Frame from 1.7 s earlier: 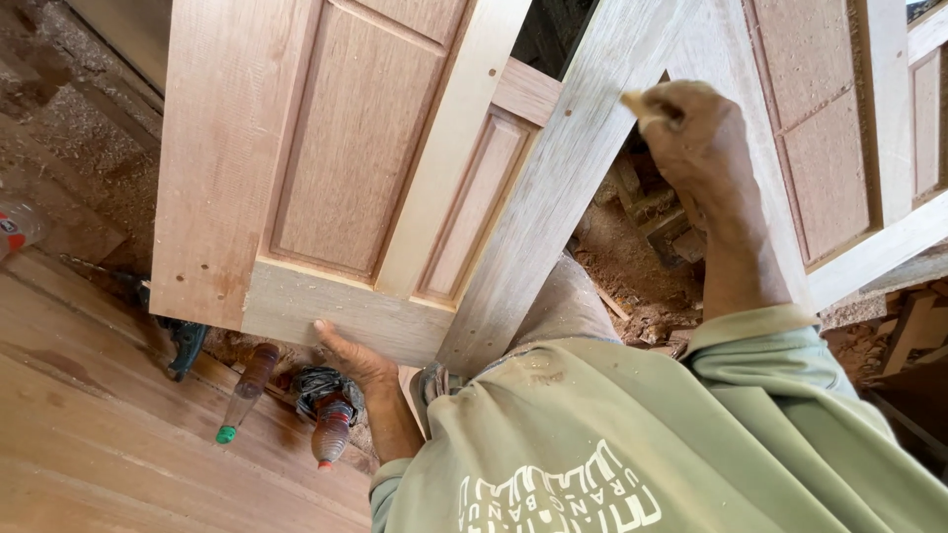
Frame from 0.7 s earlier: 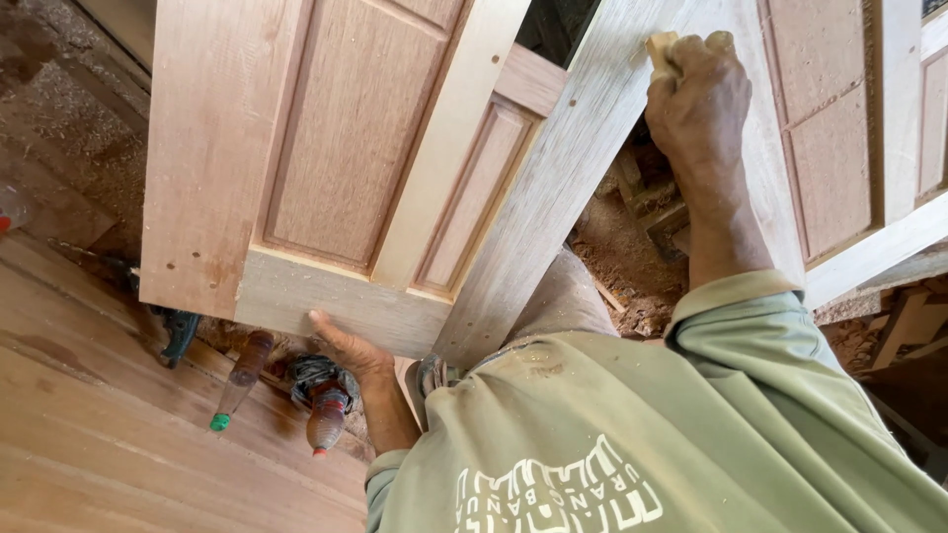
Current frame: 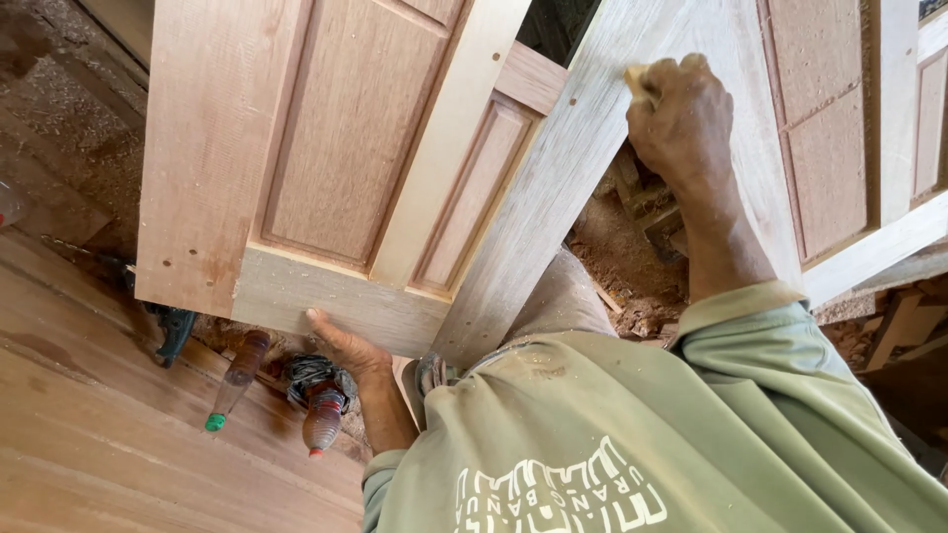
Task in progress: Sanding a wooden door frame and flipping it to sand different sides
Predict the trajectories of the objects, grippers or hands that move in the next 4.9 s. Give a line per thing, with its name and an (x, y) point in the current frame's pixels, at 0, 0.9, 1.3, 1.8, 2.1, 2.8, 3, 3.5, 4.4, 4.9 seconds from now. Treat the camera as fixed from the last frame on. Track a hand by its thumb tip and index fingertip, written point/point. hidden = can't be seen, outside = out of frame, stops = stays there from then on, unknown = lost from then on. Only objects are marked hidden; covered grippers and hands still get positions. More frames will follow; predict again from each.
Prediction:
small yellowish sanding block: (638, 81) (628, 125) (641, 90) (637, 73) (608, 145) (616, 134) (642, 103) (637, 103) (621, 150) (602, 148)
right hand: (647, 94)/(645, 88) (638, 132)/(638, 142) (654, 112)/(652, 116) (647, 96)/(642, 95) (630, 162)/(622, 149) (625, 156)/(614, 132) (646, 107)/(636, 123) (636, 103)/(646, 140) (624, 171)/(619, 153) (614, 165)/(601, 152)

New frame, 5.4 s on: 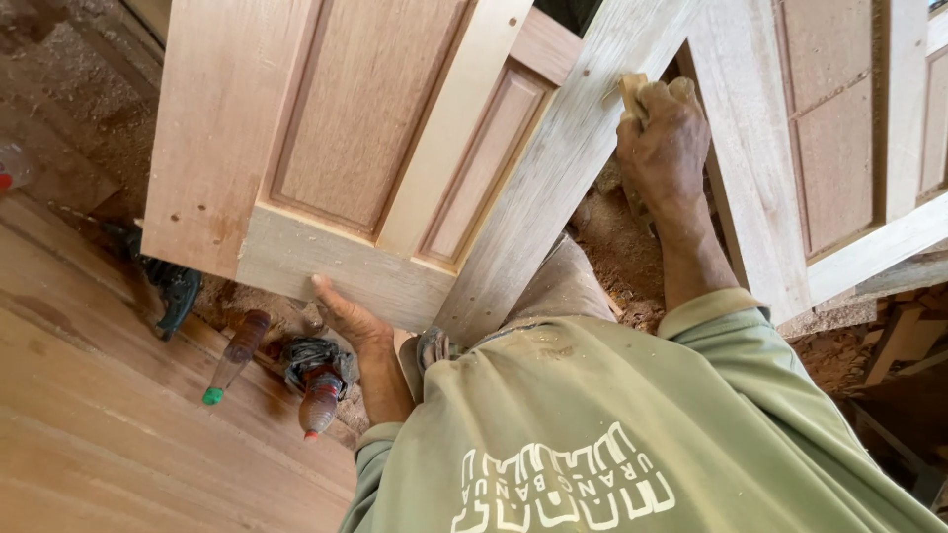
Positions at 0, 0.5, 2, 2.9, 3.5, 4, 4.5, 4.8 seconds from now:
wooden panel door with a grey stile: (394, 117) (393, 122) (392, 121) (390, 122) (395, 127) (390, 133) stops
small yellowish sanding block: (633, 92) (625, 80) (593, 174) (599, 155) (607, 145) (603, 111) (599, 176) (594, 155)
right hand: (641, 111)/(637, 119) (635, 102)/(632, 102) (604, 186)/(597, 179) (609, 179)/(599, 159) (616, 159)/(615, 162) (608, 132)/(609, 124) (605, 196)/(605, 178) (602, 178)/(601, 158)

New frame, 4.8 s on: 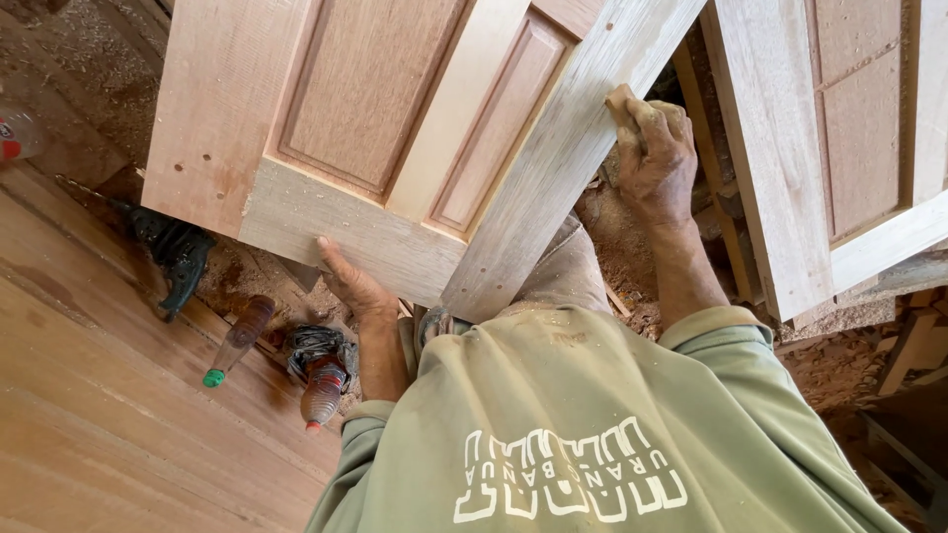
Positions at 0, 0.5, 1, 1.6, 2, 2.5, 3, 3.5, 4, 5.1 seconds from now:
small yellowish sanding block: (621, 105) (610, 138) (616, 124) (617, 92) (588, 162) (599, 127) (604, 150) (602, 142) (603, 118) (583, 178)
right hand: (629, 130)/(629, 109) (622, 151)/(624, 151) (619, 154)/(623, 142) (625, 115)/(624, 102) (605, 177)/(600, 163) (609, 150)/(609, 129) (619, 167)/(610, 157) (608, 164)/(611, 152) (606, 147)/(606, 136) (585, 189)/(587, 183)

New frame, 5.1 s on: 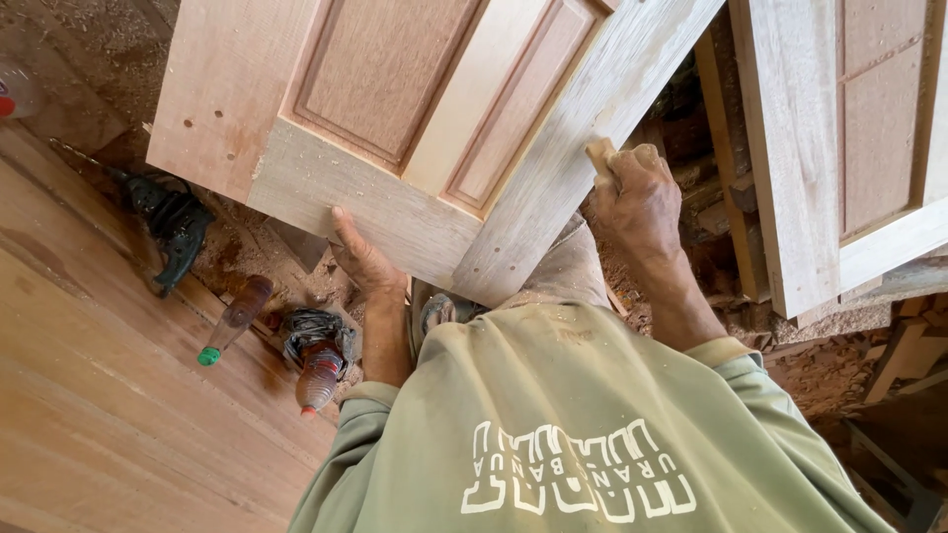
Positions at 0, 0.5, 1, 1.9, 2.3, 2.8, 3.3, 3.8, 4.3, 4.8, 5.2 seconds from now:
wooden panel door with a grey stile: (425, 71) (422, 70) (418, 72) (417, 78) (418, 72) (413, 75) (413, 82) (410, 85) (413, 79) (409, 73) outside
small yellowish sanding block: (601, 155) (614, 131) (619, 96) (594, 142) (596, 159) (586, 167) (577, 167) (584, 164) (581, 184) (568, 183) (572, 146)
left hand: (337, 204)/(344, 216) (334, 211)/(337, 217) (333, 211)/(333, 200) (336, 202)/(336, 197) (339, 207)/(339, 203) stops
right hand: (603, 167)/(605, 161) (621, 141)/(624, 155) (621, 114)/(623, 109) (598, 166)/(594, 151) (607, 177)/(600, 169) (595, 181)/(595, 171) (584, 190)/(582, 179) (584, 182)/(588, 159) (589, 204)/(587, 190) (572, 205)/(579, 194) (559, 176)/(568, 170)

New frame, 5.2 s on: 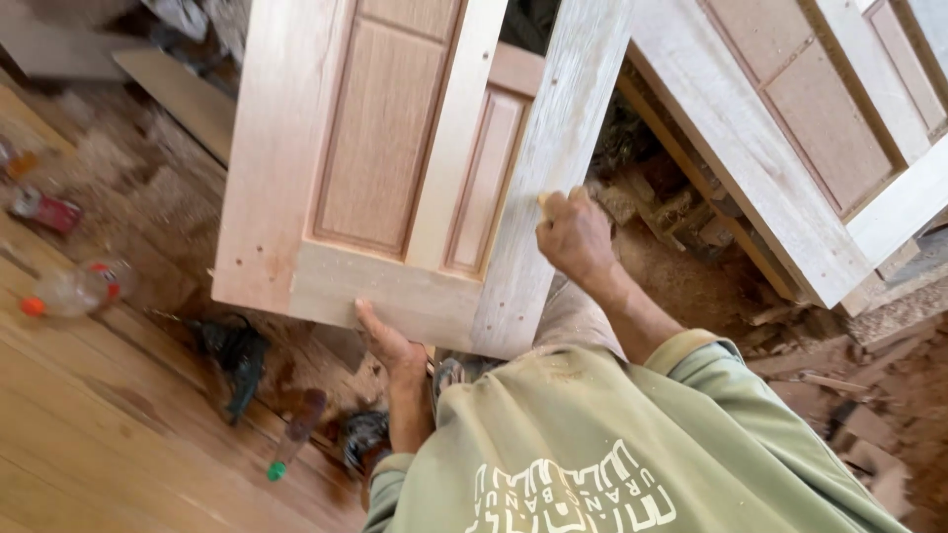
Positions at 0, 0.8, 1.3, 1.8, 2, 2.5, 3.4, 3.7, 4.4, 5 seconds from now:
wooden panel door with a grey stile: (422, 104) (431, 50) (422, 46) (419, 70) (417, 74) (410, 98) (415, 117) (416, 116) (419, 114) (408, 101)
small yellowish sanding block: (550, 204) (554, 174) (608, 120) outside outside outside outside outside outside outside
left hand: (364, 281)/(368, 294) (364, 294)/(368, 300) (359, 287)/(364, 303) (353, 294)/(325, 326) (358, 256)/(322, 290) (340, 277)/(315, 306) stops
right hand: (546, 231)/(553, 225) (547, 200)/(552, 199) (620, 126)/(612, 117) outside outside outside outside outside outside outside

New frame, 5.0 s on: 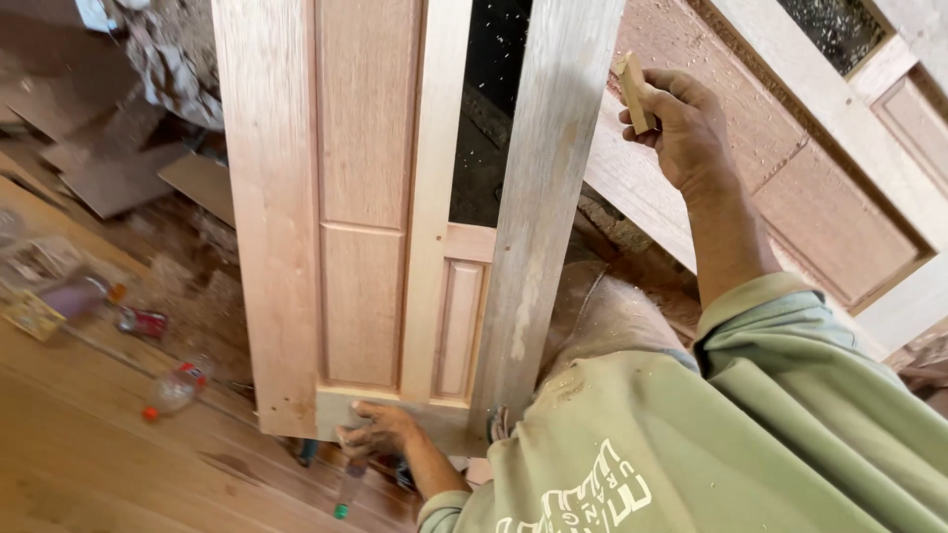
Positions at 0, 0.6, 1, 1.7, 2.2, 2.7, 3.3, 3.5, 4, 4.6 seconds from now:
small yellowish sanding block: (633, 89) (558, 244) (601, 108) (591, 89) (594, 123) (591, 94) (588, 65) (583, 120) (585, 111) (590, 83)
right hand: (638, 92)/(634, 77) (573, 244)/(555, 239) (613, 121)/(613, 120) (595, 101)/(596, 86) (607, 129)/(603, 132) (608, 106)/(603, 116) (604, 78)/(605, 87) (593, 133)/(594, 141) (597, 125)/(596, 119) (605, 99)/(605, 109)

